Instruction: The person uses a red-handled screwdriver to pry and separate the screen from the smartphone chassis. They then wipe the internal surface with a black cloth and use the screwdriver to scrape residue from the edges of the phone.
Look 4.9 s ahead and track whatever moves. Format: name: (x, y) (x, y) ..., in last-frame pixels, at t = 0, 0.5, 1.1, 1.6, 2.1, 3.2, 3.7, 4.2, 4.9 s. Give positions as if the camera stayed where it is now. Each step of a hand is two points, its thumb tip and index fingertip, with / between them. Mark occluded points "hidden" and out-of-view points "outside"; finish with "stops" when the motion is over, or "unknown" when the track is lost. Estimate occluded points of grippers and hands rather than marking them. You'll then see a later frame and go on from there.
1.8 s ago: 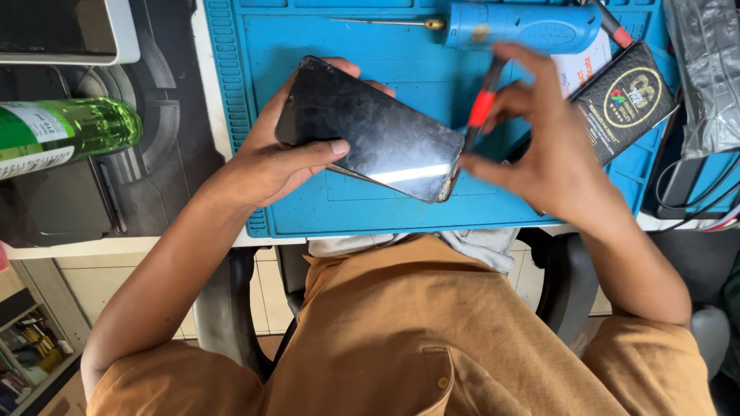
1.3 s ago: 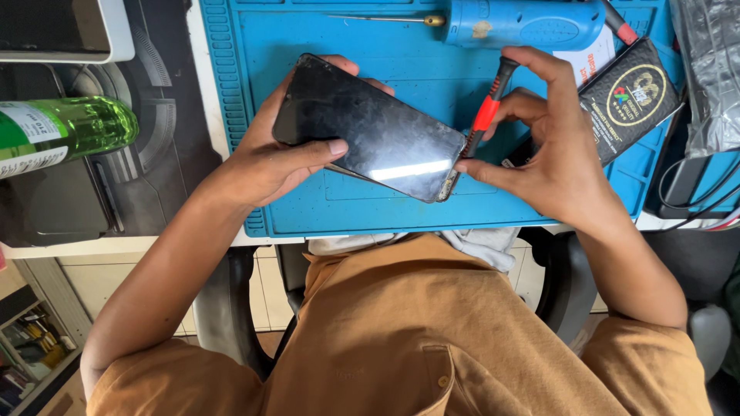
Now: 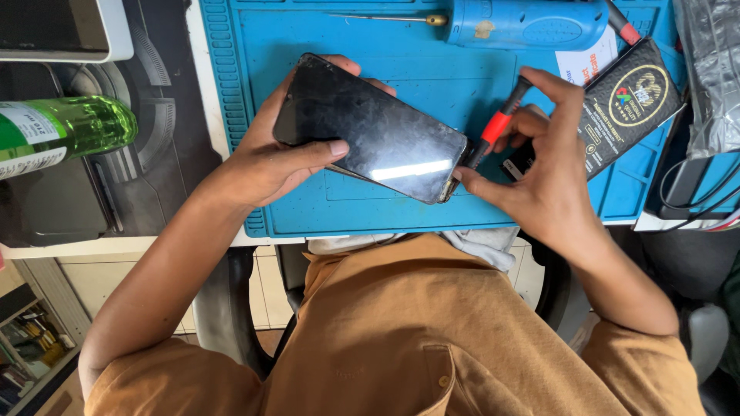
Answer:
red and black screwdriver: (495, 128) (508, 134) (510, 127) (510, 131) (509, 139) (516, 138) (514, 137) (516, 148) (519, 154)
right hand: (455, 176)/(520, 76) (466, 169)/(553, 99) (469, 163)/(553, 86) (466, 168)/(555, 83) (465, 173)/(554, 102) (468, 170)/(560, 102) (470, 167)/(561, 100) (465, 177)/(568, 119) (469, 179)/(576, 129)

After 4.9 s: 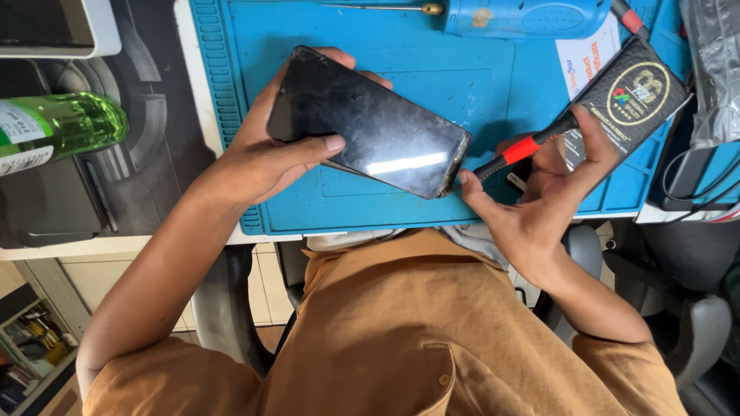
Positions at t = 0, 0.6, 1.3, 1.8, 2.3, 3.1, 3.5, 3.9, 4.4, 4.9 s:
black smartphone with loose screen: (368, 122) (369, 125) (369, 126) (369, 125) (363, 123) (347, 115) (351, 111) stops
red and black screwdriver: (519, 150) (514, 143) (577, 108) (546, 87) (559, 76) stops
dark toothbrush with pink grip: (626, 15) (626, 15) (626, 15) (626, 15) (626, 15) outside (591, 15) (579, 49) (561, 100) (563, 116)
left hand: (341, 151)/(346, 70) (341, 152)/(347, 72) (342, 149)/(348, 69) (336, 147)/(346, 62) (327, 149)/(332, 58) (304, 151)/(288, 54) (306, 147)/(293, 51) stops
right hand: (469, 176)/(576, 125) (468, 169)/(564, 106) (522, 146)/(637, 74) (533, 129)/(544, 65) (434, 191)/(501, 71) (640, 5)/outside outside outside (570, 120)/(565, 80) (560, 147)/(551, 109)

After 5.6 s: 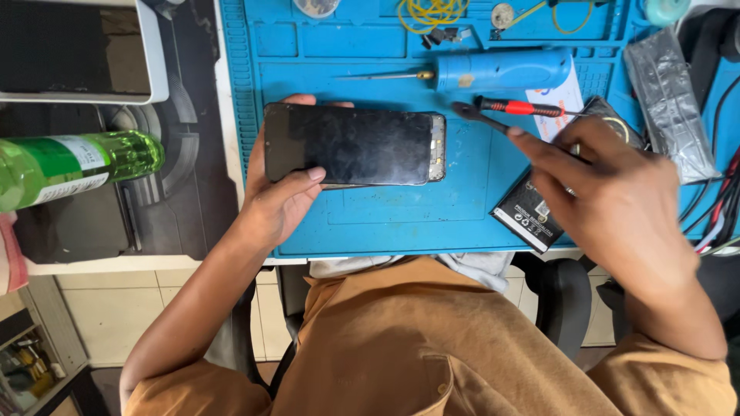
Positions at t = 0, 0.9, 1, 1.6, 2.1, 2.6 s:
dark toothbrush with pink grip: (534, 141) (518, 137) (516, 171) stops
left hand: (321, 175)/(312, 96) (316, 175)/(309, 95) (316, 173)/(309, 93) (304, 161)/(306, 94) (305, 162)/(305, 94) (304, 168)/(303, 98)
right hand: (532, 164)/(510, 131) (539, 176)/(514, 152) (537, 186)/(510, 162) (515, 190)/(486, 168) (521, 192)/(492, 172) (523, 182)/(502, 169)

